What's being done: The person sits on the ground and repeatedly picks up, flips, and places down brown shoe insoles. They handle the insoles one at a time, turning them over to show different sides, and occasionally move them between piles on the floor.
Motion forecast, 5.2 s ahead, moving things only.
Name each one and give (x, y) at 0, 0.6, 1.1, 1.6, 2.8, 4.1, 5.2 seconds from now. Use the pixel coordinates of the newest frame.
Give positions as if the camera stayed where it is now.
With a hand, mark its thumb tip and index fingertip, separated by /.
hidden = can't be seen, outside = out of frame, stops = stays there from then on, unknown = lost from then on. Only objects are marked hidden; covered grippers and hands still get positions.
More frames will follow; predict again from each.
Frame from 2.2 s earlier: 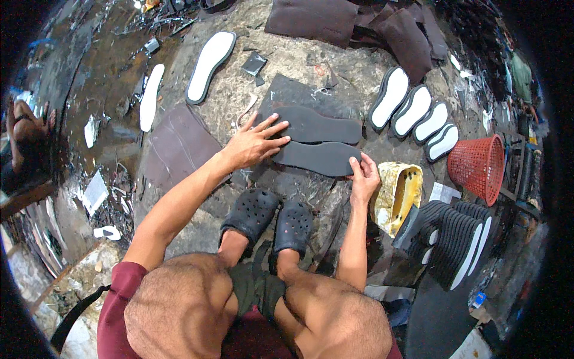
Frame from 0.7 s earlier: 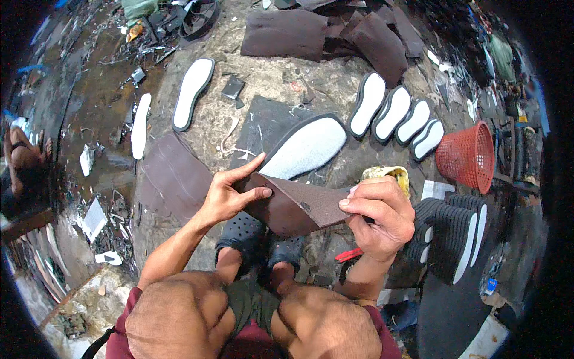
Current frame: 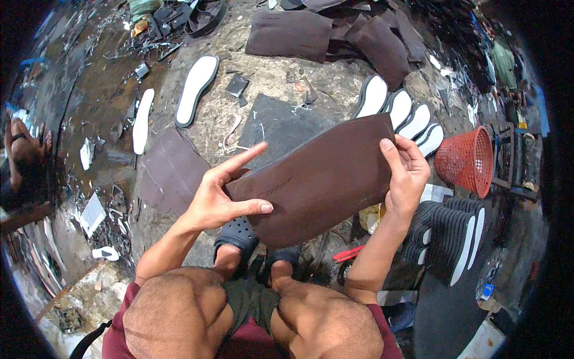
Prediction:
brown leather sheet: (316, 181) (320, 184) (315, 137) (316, 135) (302, 194) (290, 181) outside
brown leather sheet: (173, 171) (173, 171) (173, 171) (173, 171) (173, 171) (173, 171) (221, 184)
left hand: (272, 203)/(270, 154) (272, 188)/(274, 167) (259, 164)/(264, 152) (295, 172)/(286, 142) (273, 201)/(274, 166) (282, 194)/(270, 152) (247, 209)/(245, 202)
right hand: (383, 143)/(388, 136) (391, 147)/(396, 140) (351, 152)/(386, 133) (321, 169)/(339, 136) (304, 206)/(339, 155) (323, 150)/(324, 144) (243, 185)/(244, 170)

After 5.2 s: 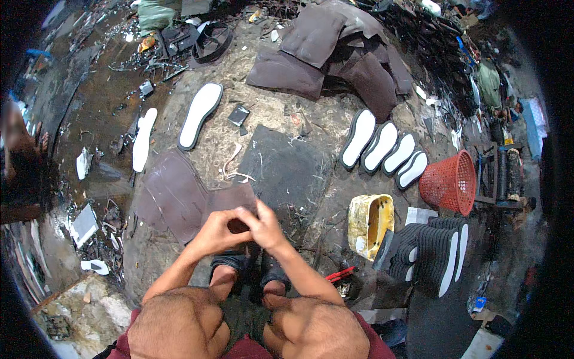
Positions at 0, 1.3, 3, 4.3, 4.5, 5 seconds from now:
brown leather sheet: (230, 206) (271, 174) stops
black and white sole: hidden (336, 168) (275, 194) stops
black and white sole: (359, 138) (217, 165) (190, 183) stops
left hand: (248, 231)/(247, 225) (207, 195)/(220, 176) (233, 191)/(230, 188) (257, 205)/(263, 195) (255, 205)/(261, 194) (252, 217)/(261, 198)
right hand: (245, 209)/(245, 195) (353, 204)/(346, 187) (304, 198)/(316, 185) (297, 198)/(311, 190) (309, 191)/(314, 185) (322, 192)/(314, 189)

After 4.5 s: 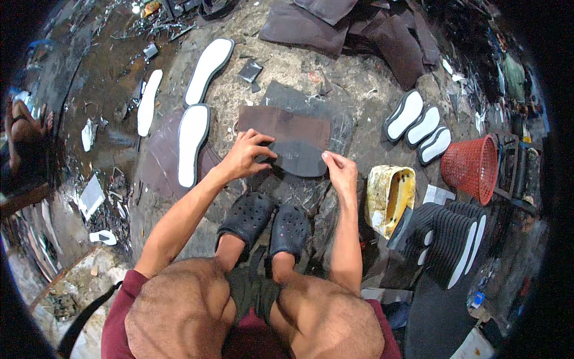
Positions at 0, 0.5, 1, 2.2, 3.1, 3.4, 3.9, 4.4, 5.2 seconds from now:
brown leather sheet: (283, 130) (283, 130) (283, 130) (276, 141) (309, 150) (304, 113) (295, 163) (283, 143) (297, 139)
black and white sole: (285, 157) (283, 161) (280, 168) (282, 166) hidden hidden (308, 128) (292, 122) (291, 120)
black and white sole: (192, 145) (192, 145) (192, 145) (192, 145) (192, 145) (192, 145) (193, 137) (295, 161) (347, 124)
left hand: (265, 168)/(272, 156) (260, 181)/(271, 161) (262, 184)/(272, 167) (260, 183)/(268, 166) (278, 184)/(282, 153) (268, 147)/(279, 133) (205, 155)/(183, 136) (260, 160)/(268, 151) (272, 128)/(265, 132)
right hand: (324, 155)/(330, 149) (339, 157)/(329, 154) (317, 170)/(322, 162) (315, 151)/(320, 157) (349, 96)/(374, 82) (312, 156)/(367, 122) (355, 143)/(361, 131) (347, 150)/(355, 134) (384, 161)/(391, 155)

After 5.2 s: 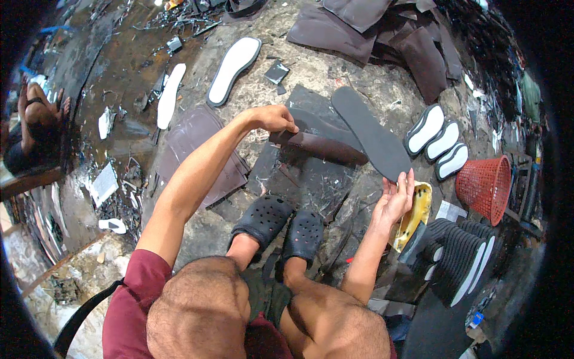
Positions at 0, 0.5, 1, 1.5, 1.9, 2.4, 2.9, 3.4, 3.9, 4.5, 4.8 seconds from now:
brown leather sheet: (321, 146) (316, 150) (316, 150) (316, 150) (316, 150) (316, 150) (316, 150) (316, 150) (321, 145) (330, 163) (341, 139)
black and white sole: (371, 135) (321, 162) (314, 163) (312, 163) (305, 191) (316, 165) (316, 165) (316, 165) (320, 161) hidden hidden
left hand: (295, 131)/(288, 135) (274, 142)/(276, 144) (271, 151)/(266, 148) (270, 157)/(265, 149) (248, 141)/(262, 149) (269, 151)/(269, 150) (272, 155)/(266, 149) (300, 178)/(310, 166) (289, 168)/(309, 152) (296, 201)/(301, 168) (315, 181)/(305, 142)
right hand: (404, 174)/(411, 169) (366, 170)/(372, 160) (355, 171)/(361, 162) (346, 170)/(357, 165) (347, 203)/(366, 193) (352, 172)/(362, 165) (349, 171)/(360, 164) (347, 170)/(361, 166) (360, 164)/(364, 154) (378, 125)/(400, 114) (340, 169)/(357, 145)

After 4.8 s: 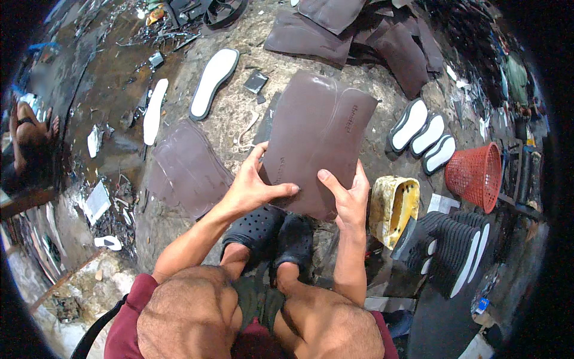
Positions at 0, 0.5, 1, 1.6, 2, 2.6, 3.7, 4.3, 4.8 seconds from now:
brown leather sheet: (318, 144) (318, 146) (313, 163) (377, 8) stops
brown leather sheet: (188, 168) (188, 168) (188, 168) (190, 154) (192, 169) (314, 153) (314, 153) (325, 158) (300, 161)
black and white sole: hidden hidden hidden hidden hidden hidden (375, 163) (425, 205) (356, 169)
black and white sole: (408, 125) (408, 125) (408, 125) (408, 125) (408, 125) (408, 125) (222, 145) (211, 153) (211, 153)
left hand: (298, 187)/(286, 149) (281, 182)/(282, 153) (200, 154)/(195, 143) (185, 164)/(182, 157) (209, 206)/(200, 197) (220, 160)/(216, 152) (229, 163)/(223, 150) (304, 180)/(307, 162) (271, 159)/(254, 127)
right hand: (322, 172)/(338, 148) (327, 172)/(336, 151) (329, 182)/(330, 156) (271, 176)/(273, 154) (225, 197)/(224, 177) (370, 132)/(382, 122) (354, 215)/(363, 179) (418, 211)/(427, 205) (361, 176)/(375, 170)

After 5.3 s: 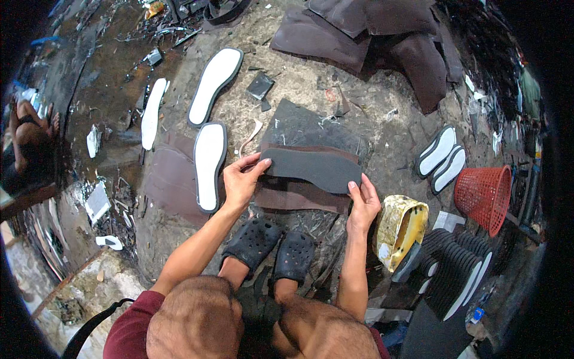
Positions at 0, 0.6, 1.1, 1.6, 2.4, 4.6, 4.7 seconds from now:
brown leather sheet: (303, 187) (303, 187) (303, 187) (324, 195) (328, 138) (304, 180) (305, 180)
black and white sole: (311, 168) (310, 165) (310, 164) (322, 190) hidden (301, 211) (302, 211)
black and white sole: (209, 166) (209, 166) (209, 166) (209, 166) (209, 166) (423, 186) (423, 185)
left hand: (266, 162)/(260, 151) (265, 160)/(258, 152) (269, 161)/(282, 147) (288, 209)/(305, 188) (307, 200)/(298, 169) (250, 173)/(261, 160) (255, 171)/(263, 160)
right hand: (351, 184)/(361, 174) (349, 178)/(359, 169) (349, 176)/(368, 166) (318, 195)/(332, 188) (347, 188)/(350, 168) (445, 236)/(455, 229) (444, 236)/(454, 230)

